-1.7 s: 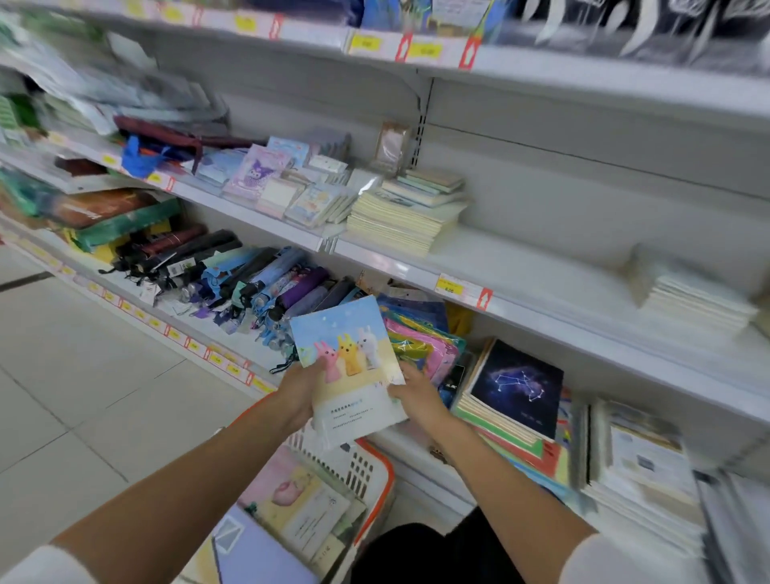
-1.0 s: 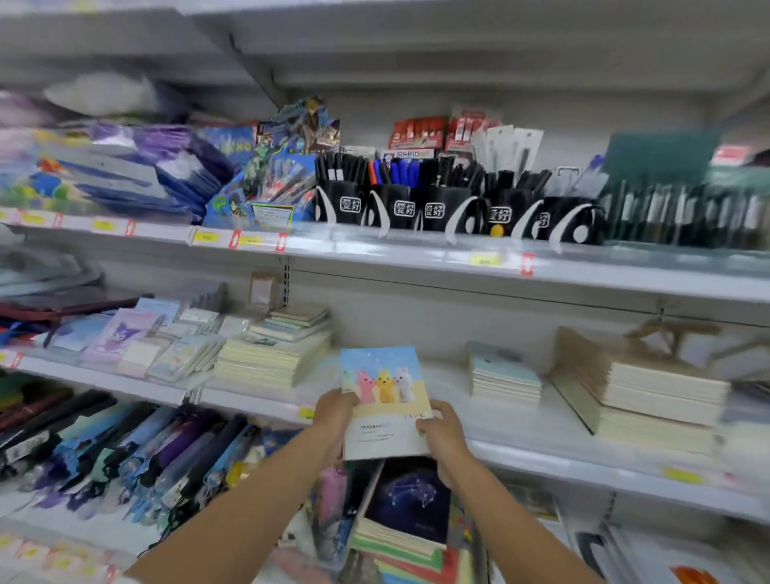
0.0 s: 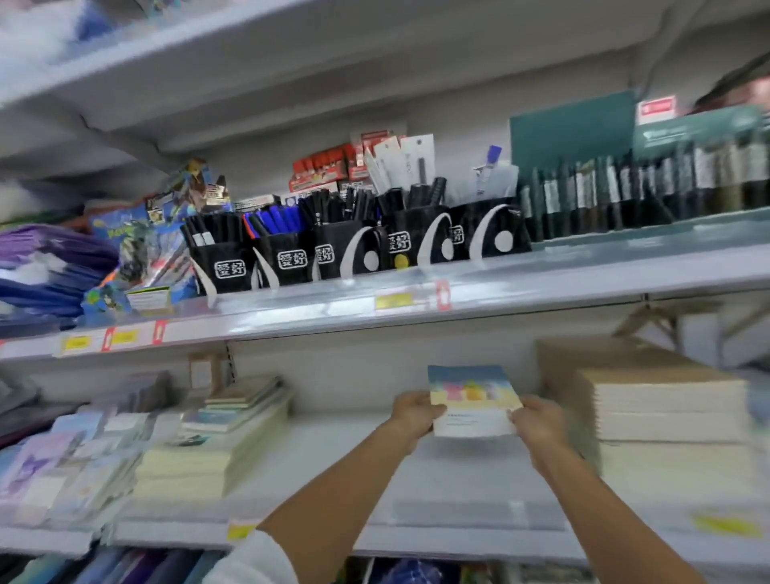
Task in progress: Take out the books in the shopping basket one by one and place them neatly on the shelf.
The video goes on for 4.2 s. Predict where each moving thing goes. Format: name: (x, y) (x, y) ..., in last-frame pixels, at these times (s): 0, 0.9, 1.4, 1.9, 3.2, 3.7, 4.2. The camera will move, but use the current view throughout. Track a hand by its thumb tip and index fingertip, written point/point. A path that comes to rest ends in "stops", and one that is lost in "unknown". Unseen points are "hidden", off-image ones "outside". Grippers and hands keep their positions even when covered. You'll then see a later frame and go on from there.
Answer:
left hand: (443, 415)/(441, 403) (466, 428)/(452, 406) (454, 426)/(445, 405) (449, 421)/(439, 410) outside outside outside
right hand: (512, 419)/(504, 410) (497, 429)/(513, 420) (513, 424)/(508, 416) (506, 415)/(505, 403) outside outside outside

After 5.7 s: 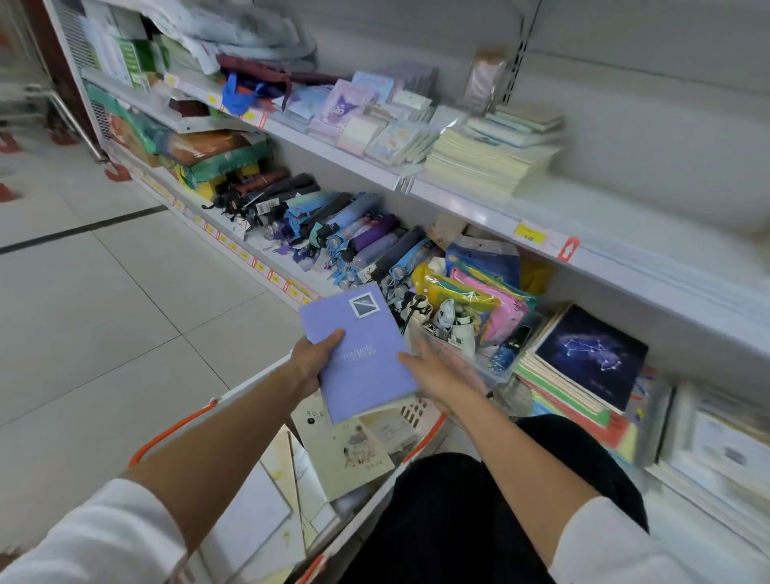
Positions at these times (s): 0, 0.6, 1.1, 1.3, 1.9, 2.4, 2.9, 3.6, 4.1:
purple notebook bundle: (359, 350) (605, 228) outside outside outside outside outside stops
left hand: (343, 332)/(340, 333) (581, 250)/(575, 225) outside outside outside outside (670, 226)/(666, 232) (345, 344)/(342, 351) (305, 436)/(300, 439)
right hand: (399, 356)/(408, 343) (630, 262)/(631, 258) outside outside outside outside (728, 253)/(735, 244) (388, 381)/(388, 379) (371, 428)/(372, 399)

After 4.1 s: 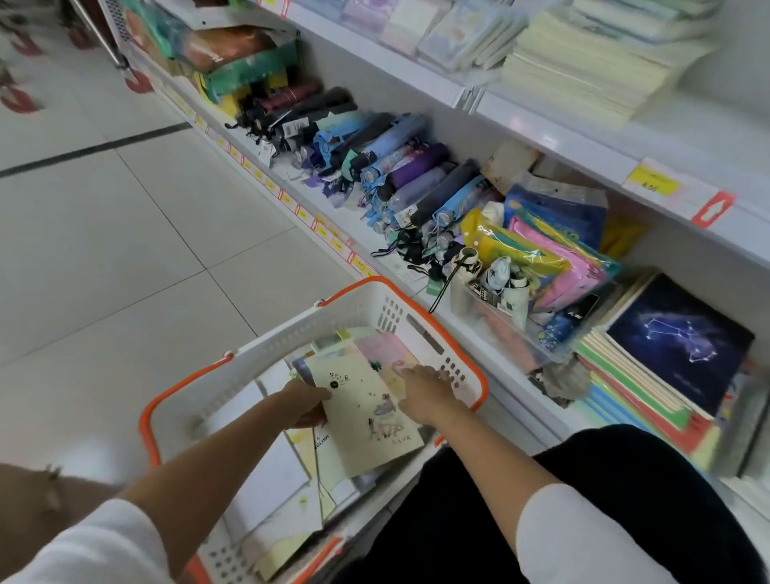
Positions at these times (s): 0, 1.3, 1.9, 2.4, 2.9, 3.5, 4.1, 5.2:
pink teacup notebook bundle: (391, 367) (416, 307) outside outside outside outside stops
green bear notebook bundle: hidden (401, 389) (401, 389) (401, 389) (401, 389) (401, 389) (401, 389) (389, 378)
left hand: (326, 402)/(321, 403) (403, 313)/(406, 303) outside outside outside outside (539, 223)/(538, 231) (325, 391)/(328, 393)
right hand: (400, 400)/(402, 366) (462, 323)/(458, 296) outside outside outside outside (660, 253)/(660, 254) (391, 422)/(383, 393)

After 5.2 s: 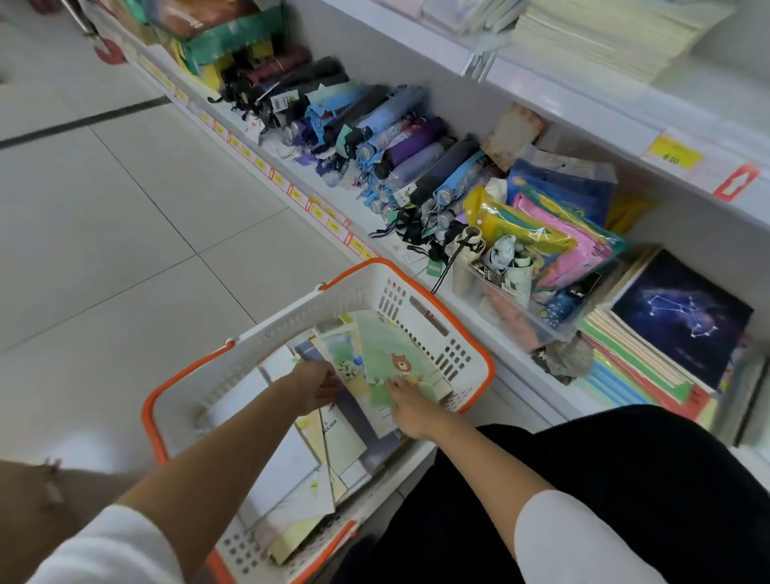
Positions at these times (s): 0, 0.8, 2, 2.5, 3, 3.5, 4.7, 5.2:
green bear notebook bundle: (395, 361) (366, 332) outside outside outside outside outside outside
left hand: (330, 376)/(334, 378) (334, 338)/(342, 335) outside outside outside outside (667, 170)/(678, 171) (385, 299)/(384, 306)
right hand: (398, 404)/(388, 376) (406, 349)/(405, 352) outside outside outside outside outside (475, 322)/(473, 317)

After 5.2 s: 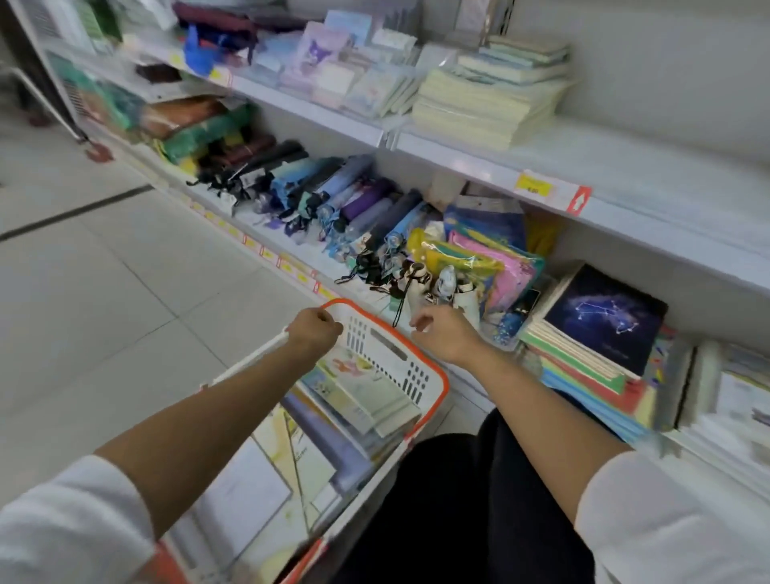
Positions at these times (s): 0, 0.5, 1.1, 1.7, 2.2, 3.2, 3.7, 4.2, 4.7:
white notebook bundle with blue lettering: (235, 500) (235, 500) (235, 477) (248, 474) (278, 450) (506, 247) outside outside outside
left hand: (334, 328)/(333, 333) (250, 442)/(240, 448) (263, 507)/(241, 466) (273, 493)/(226, 462) (266, 449)/(259, 447) (477, 238)/(459, 222) outside outside outside
right hand: (411, 337)/(409, 334) (364, 389)/(362, 385) (334, 436)/(327, 432) (323, 472)/(322, 443) (321, 457)/(322, 450) (534, 303)/(535, 260) outside outside outside

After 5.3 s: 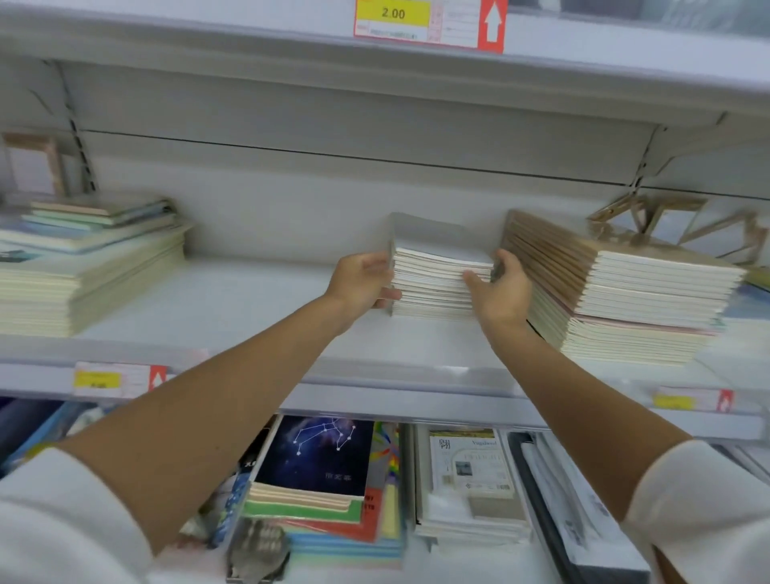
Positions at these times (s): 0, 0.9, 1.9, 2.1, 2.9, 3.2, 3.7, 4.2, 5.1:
white notebook bundle with blue lettering: (440, 238) (360, 268) hidden hidden hidden hidden hidden hidden hidden
left hand: (389, 274)/(393, 259) outside outside outside outside outside outside outside (389, 310)/(343, 271)
right hand: (466, 272)/(491, 255) outside outside outside outside outside outside outside (484, 306)/(487, 272)

